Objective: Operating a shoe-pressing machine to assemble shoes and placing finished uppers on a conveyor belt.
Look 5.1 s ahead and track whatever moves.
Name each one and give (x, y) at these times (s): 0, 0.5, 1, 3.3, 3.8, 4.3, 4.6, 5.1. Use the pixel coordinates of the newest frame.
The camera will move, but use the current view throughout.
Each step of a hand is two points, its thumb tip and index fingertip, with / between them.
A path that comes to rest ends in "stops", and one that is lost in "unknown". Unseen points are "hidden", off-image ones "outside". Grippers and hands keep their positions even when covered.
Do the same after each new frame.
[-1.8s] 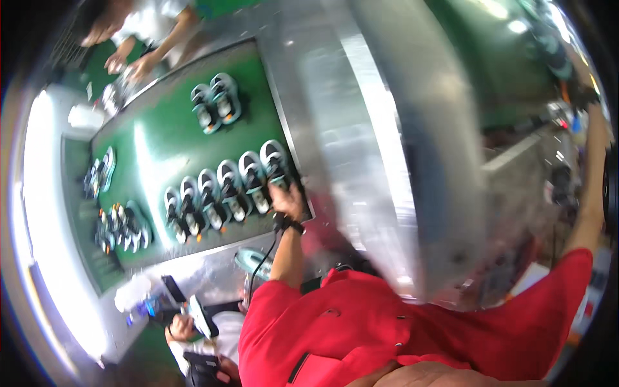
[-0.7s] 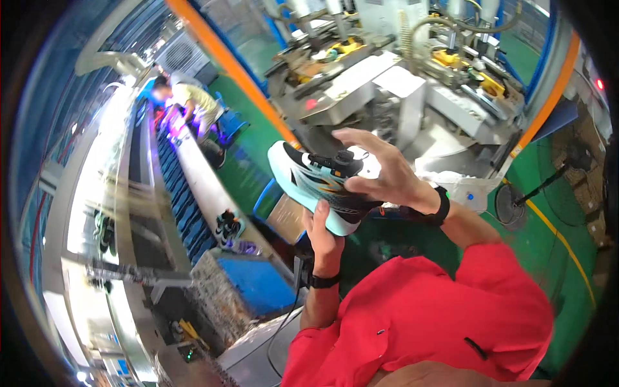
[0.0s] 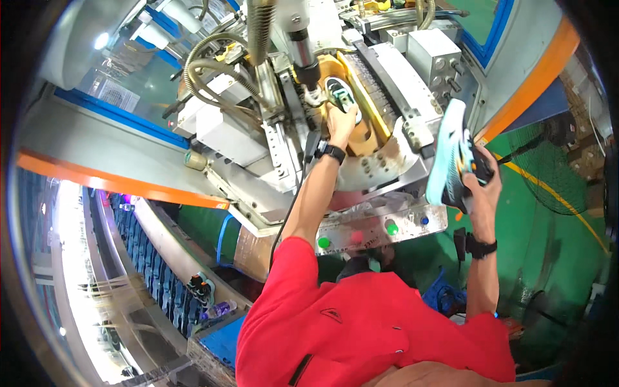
black and mint sneaker: (458, 158) (362, 89) (307, 108) hidden hidden hidden hidden hidden
black and mint sneaker: (340, 99) (301, 153) (229, 295) outside outside stops
black and mint sneaker: hidden hidden hidden hidden hidden hidden outside (200, 334)
left hand: (348, 107)/(327, 105) (307, 161)/(308, 155) (237, 310)/(233, 300) outside outside (283, 385)/(281, 378) outside/(245, 385) (216, 322)/(206, 296)
right hand: (463, 173)/(471, 146) (371, 79)/(385, 69) (302, 107)/(309, 92) (121, 335)/(114, 335) unknown

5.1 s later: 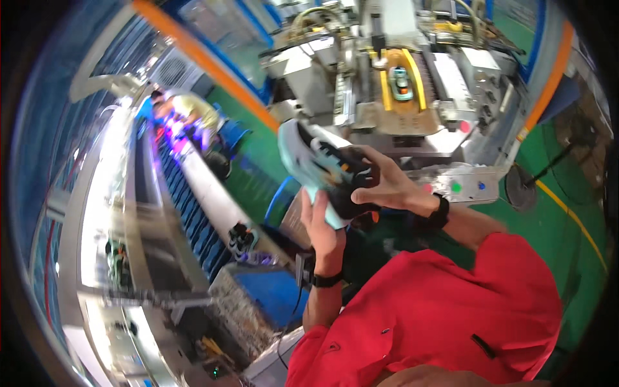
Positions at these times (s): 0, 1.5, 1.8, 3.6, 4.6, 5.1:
black and mint sneaker: (327, 172) (397, 83) (399, 87) hidden hidden hidden
black and mint sneaker: (400, 84) (318, 159) (335, 216) hidden hidden hidden
black and mint sneaker: hidden hidden hidden hidden (465, 134) (535, 136)
black and mint sneaker: hidden hidden hidden hidden (493, 83) (448, 86)
left hand: (325, 193)/(318, 173) (323, 208)/(316, 205) (353, 243)/(350, 241) (328, 368)/(327, 373) (453, 141)/(439, 129) (459, 97)/(438, 91)
right hand: (353, 192)/(346, 151) (395, 83)/(401, 72) (382, 175)/(378, 173) (151, 359)/(133, 357) (466, 141)/(466, 130) (542, 146)/(547, 140)

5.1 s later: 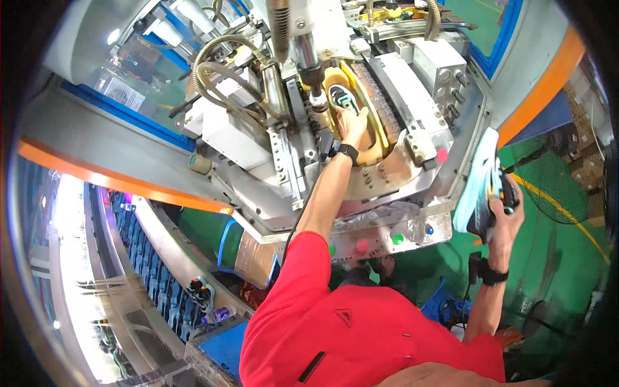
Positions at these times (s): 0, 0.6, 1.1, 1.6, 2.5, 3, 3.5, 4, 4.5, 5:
black and mint sneaker: (484, 187) (343, 109) (311, 114) (311, 114) hidden hidden hidden hidden hidden hidden
black and mint sneaker: (343, 103) (281, 197) (231, 310) (264, 339) outside outside hidden hidden hidden hidden
black and mint sneaker: hidden hidden hidden hidden hidden hidden outside outside (360, 208) (482, 185)
black and mint sneaker: hidden hidden hidden hidden hidden hidden hidden hidden (383, 141) (341, 104)
left hand: (365, 110)/(336, 107) (291, 217)/(292, 204) (250, 321)/(248, 316) (282, 343)/(278, 335) outside outside (290, 383)/(287, 378) outside/(194, 380) (337, 221)/(333, 199) (353, 116)/(332, 111)
right hand: (495, 198)/(506, 177) (336, 96)/(349, 81) (311, 141)/(311, 135) (313, 244)/(310, 240) outside (133, 375)/(120, 366) outside outside (370, 226)/(380, 191) (489, 199)/(504, 177)

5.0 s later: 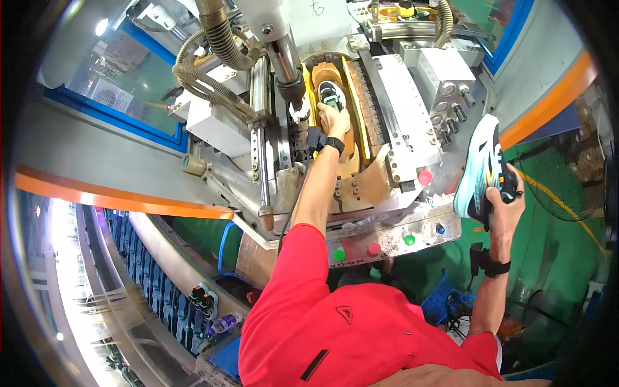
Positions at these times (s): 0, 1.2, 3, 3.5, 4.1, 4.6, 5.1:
black and mint sneaker: (484, 172) (327, 106) hidden hidden hidden hidden hidden
black and mint sneaker: (331, 98) (260, 306) outside outside outside hidden hidden
black and mint sneaker: hidden hidden hidden hidden hidden outside (265, 297)
left hand: (344, 109)/(321, 105) (261, 318)/(263, 310) outside outside outside outside (270, 313)/(263, 289)
right hand: (492, 186)/(505, 163) (324, 252)/(318, 246) (131, 206)/(124, 200) unknown

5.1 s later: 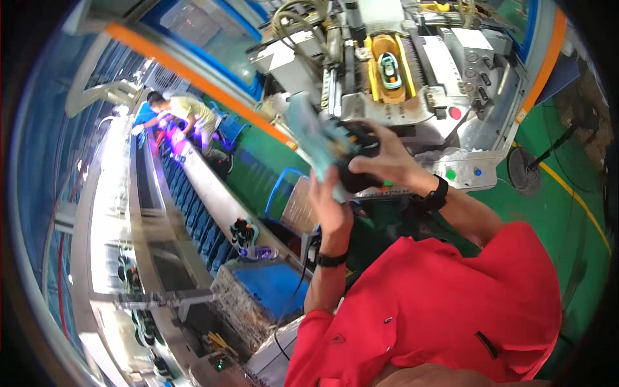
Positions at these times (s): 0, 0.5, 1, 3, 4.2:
black and mint sneaker: (334, 147) (476, 90) (419, 51) hidden hidden
black and mint sneaker: (390, 71) (387, 62) (379, 73) (340, 372) hidden
left hand: (331, 173)/(328, 158) (398, 75)/(378, 75) (378, 92)/(381, 92) (349, 358)/(355, 369) (302, 232)/(318, 210)
right hand: (355, 160)/(351, 126) (483, 99)/(491, 86) (418, 44)/(428, 41) (174, 370)/(161, 366) (314, 175)/(306, 164)

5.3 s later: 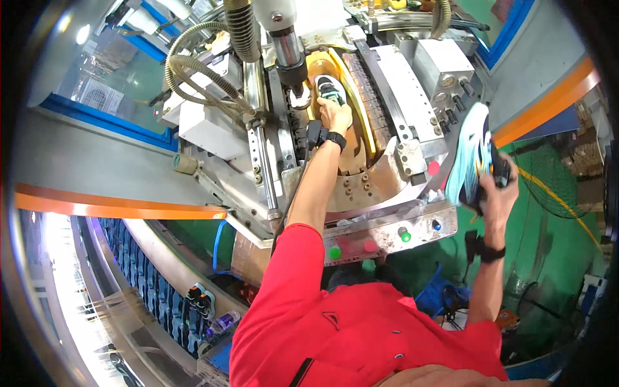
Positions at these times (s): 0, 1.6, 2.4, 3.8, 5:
black and mint sneaker: (476, 160) (314, 125) hidden hidden hidden
black and mint sneaker: (331, 93) (309, 359) outside hidden hidden
black and mint sneaker: hidden hidden hidden outside (492, 121)
left hand: (344, 104)/(322, 101) (314, 367)/(314, 363) outside outside (341, 99)/(332, 99)
right hand: (485, 174)/(499, 155) (320, 235)/(317, 231) outside outside (504, 132)/(513, 113)

